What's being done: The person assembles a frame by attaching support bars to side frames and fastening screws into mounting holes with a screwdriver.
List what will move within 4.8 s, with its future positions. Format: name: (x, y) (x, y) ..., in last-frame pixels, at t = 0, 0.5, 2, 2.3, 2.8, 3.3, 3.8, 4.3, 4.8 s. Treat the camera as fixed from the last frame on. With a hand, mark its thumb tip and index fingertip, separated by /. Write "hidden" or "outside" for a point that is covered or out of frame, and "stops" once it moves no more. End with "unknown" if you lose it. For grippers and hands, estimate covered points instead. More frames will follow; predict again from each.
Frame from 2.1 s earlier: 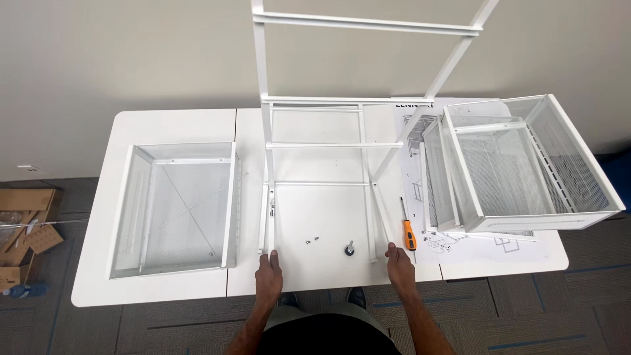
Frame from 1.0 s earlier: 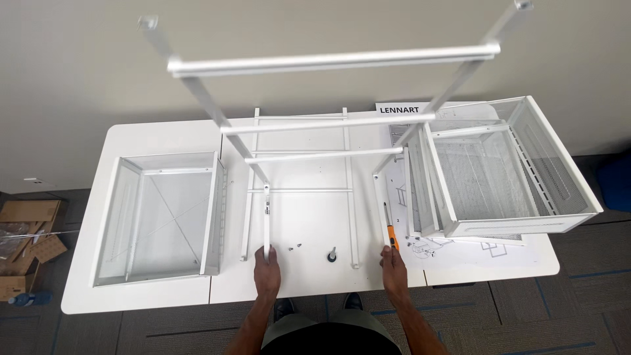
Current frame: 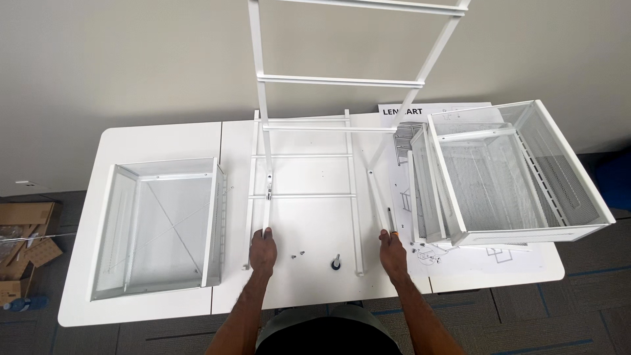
white side frame with two support bars attached: (340, 82) (337, 75) (335, 77) (334, 77) (335, 76) (336, 77) (333, 69) (297, 111) (319, 67)
white ladder-shaped side frame: (303, 156) (303, 156) (303, 156) (303, 156) (303, 156) (305, 159) (308, 169) (315, 180) (322, 190)
left hand: (267, 227)/(263, 230) (266, 229)/(268, 229) (259, 222)/(266, 227) (256, 220)/(262, 227) (260, 221)/(267, 228) (257, 222)/(265, 230) (261, 222)/(270, 229) (250, 221)/(258, 228) (248, 216)/(257, 225)
right hand: (385, 229)/(381, 237) (380, 232)/(386, 232) (382, 238)/(383, 234) (374, 242)/(379, 237) (354, 257)/(356, 246) (359, 270)/(365, 256) (366, 283)/(372, 269) (374, 296)/(380, 283) (379, 292)/(386, 280)

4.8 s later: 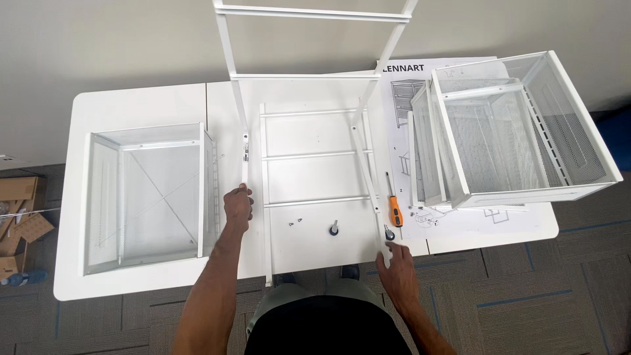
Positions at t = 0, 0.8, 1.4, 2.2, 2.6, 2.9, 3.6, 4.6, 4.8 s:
white side frame with two support bars attached: (312, 14) (302, 66) (303, 71) (296, 59) (296, 57) (295, 60) (297, 65) (298, 64) (297, 71)
white ladder-shaped side frame: (317, 155) (318, 156) (323, 162) (329, 175) (325, 183) (321, 192) (325, 211) (319, 234) (317, 242)
left hand: (242, 184)/(251, 193) (243, 175)/(251, 184) (243, 176)/(251, 185) (246, 175)/(254, 183) (246, 171)/(254, 179) (247, 171)/(257, 179) (260, 186)/(246, 182) (258, 203)/(251, 199) (257, 205)/(252, 201)
right hand: (377, 255)/(384, 243) (381, 253)/(389, 247) (389, 249)/(389, 252) (394, 266)/(390, 274) (395, 273)/(391, 283) (393, 283)/(389, 288) (391, 302)/(391, 311) (389, 335)/(381, 344) (392, 341)/(383, 351)

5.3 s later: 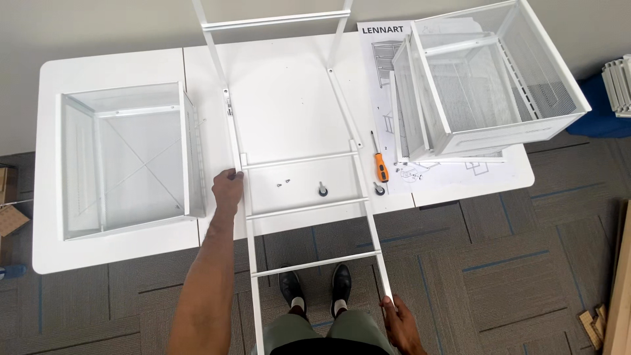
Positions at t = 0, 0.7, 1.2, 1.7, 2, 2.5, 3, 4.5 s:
white side frame with two support bars attached: (276, 20) (273, 18) outside stops
white ladder-shaped side frame: (307, 208) (303, 207) (303, 206) (309, 204) (308, 201) (309, 181) (297, 176) (283, 105)
left hand: (240, 172)/(236, 170) (234, 173)/(229, 171) (238, 183)/(233, 183) (253, 204)/(240, 201) (256, 224)/(247, 229) (253, 237)/(248, 226) (242, 235)/(238, 225) (241, 218)/(253, 232)
right hand: (387, 295)/(380, 307) (389, 289)/(380, 299) (390, 283)/(385, 295) (391, 284)/(386, 297) (388, 279)/(382, 292) (385, 268)/(376, 278) (373, 263)/(365, 274) (350, 241)/(350, 221)

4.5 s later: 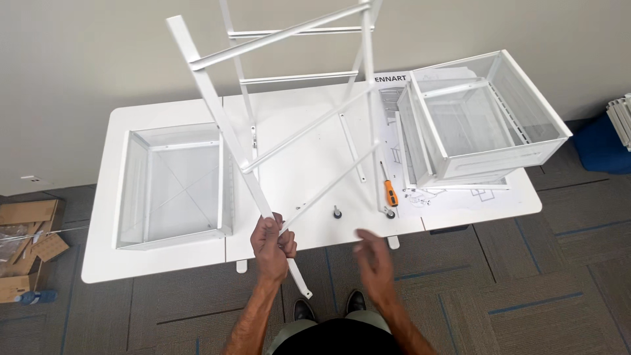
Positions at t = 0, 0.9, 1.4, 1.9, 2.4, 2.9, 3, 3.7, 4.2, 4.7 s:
white ladder-shaped side frame: (308, 130) (387, 107) (337, 120) (332, 214) (344, 220) (336, 221) (336, 221) (337, 216) (323, 186) (316, 183)
left hand: (271, 219)/(280, 233) (371, 211)/(377, 202) (289, 198)/(276, 183) (254, 215)/(255, 207) (258, 225)/(260, 216) (251, 211)/(254, 209) (247, 208)/(252, 205) (254, 206)/(252, 201) (255, 208)/(249, 197) (260, 206)/(253, 204)
right hand: (363, 245)/(362, 228) (438, 232)/(418, 224) (436, 189)/(411, 193) (386, 194)/(376, 194) (376, 189)/(370, 187) (374, 192)/(368, 187) (374, 193)/(368, 188) (375, 193)/(370, 189) (366, 187)/(371, 187) (365, 184)/(369, 182)

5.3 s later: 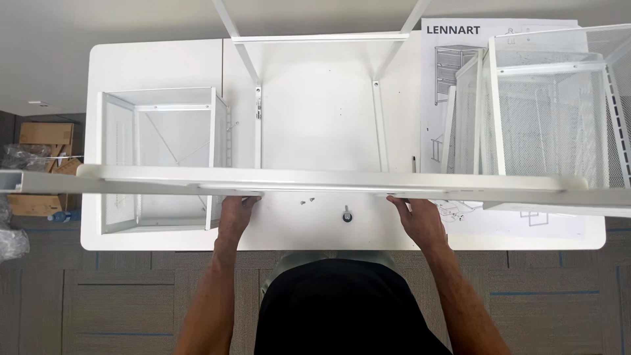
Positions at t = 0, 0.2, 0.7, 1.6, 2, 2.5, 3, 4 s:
white ladder-shaped side frame: (330, 185) (329, 198) (338, 178) (332, 178) (336, 193) (327, 194) (328, 192) (342, 198)
left hand: (258, 199)/(253, 192) (256, 198)/(252, 192) (256, 193)/(253, 188) (268, 191)/(262, 171) (262, 192)/(263, 168) (254, 187)/(262, 170) (269, 204)/(260, 181) (383, 162)/(376, 162)
right hand: (392, 201)/(395, 200) (390, 198)/(394, 194) (391, 199)/(394, 198) (392, 199)/(394, 196) (395, 200)/(397, 195) (385, 197)/(388, 185) (382, 196)/(385, 182) (383, 201)/(388, 189)

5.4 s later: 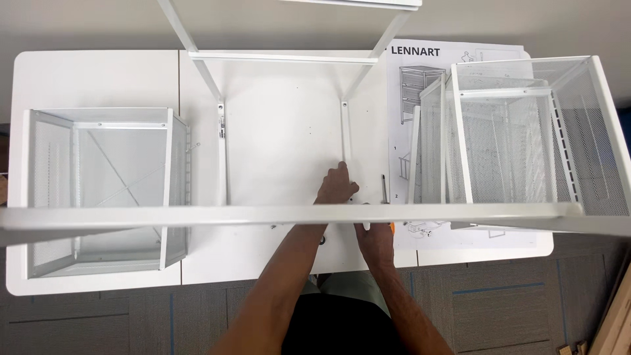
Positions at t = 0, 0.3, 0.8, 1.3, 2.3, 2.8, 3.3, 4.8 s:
white side frame with two support bars attached: (283, 57) (285, 57) (282, 57) (289, 56) (303, 3) stops
white ladder-shaped side frame: (299, 213) (298, 192) (296, 200) (293, 186) (302, 192) (312, 197) (316, 212) (300, 167)
left hand: (353, 184)/(345, 176) (346, 173)/(341, 173) (355, 181)/(345, 179) (349, 189)/(346, 189) (270, 218)/(264, 224) (232, 217)/(225, 216) (225, 211)/(230, 191) (272, 230)/(271, 226)
right hand: (358, 215)/(363, 212) (358, 211)/(364, 210) (359, 213)/(362, 208) (354, 211)/(362, 212) (357, 213)/(362, 209) (351, 209)/(359, 201) (357, 209)/(353, 192) (386, 220)/(396, 211)

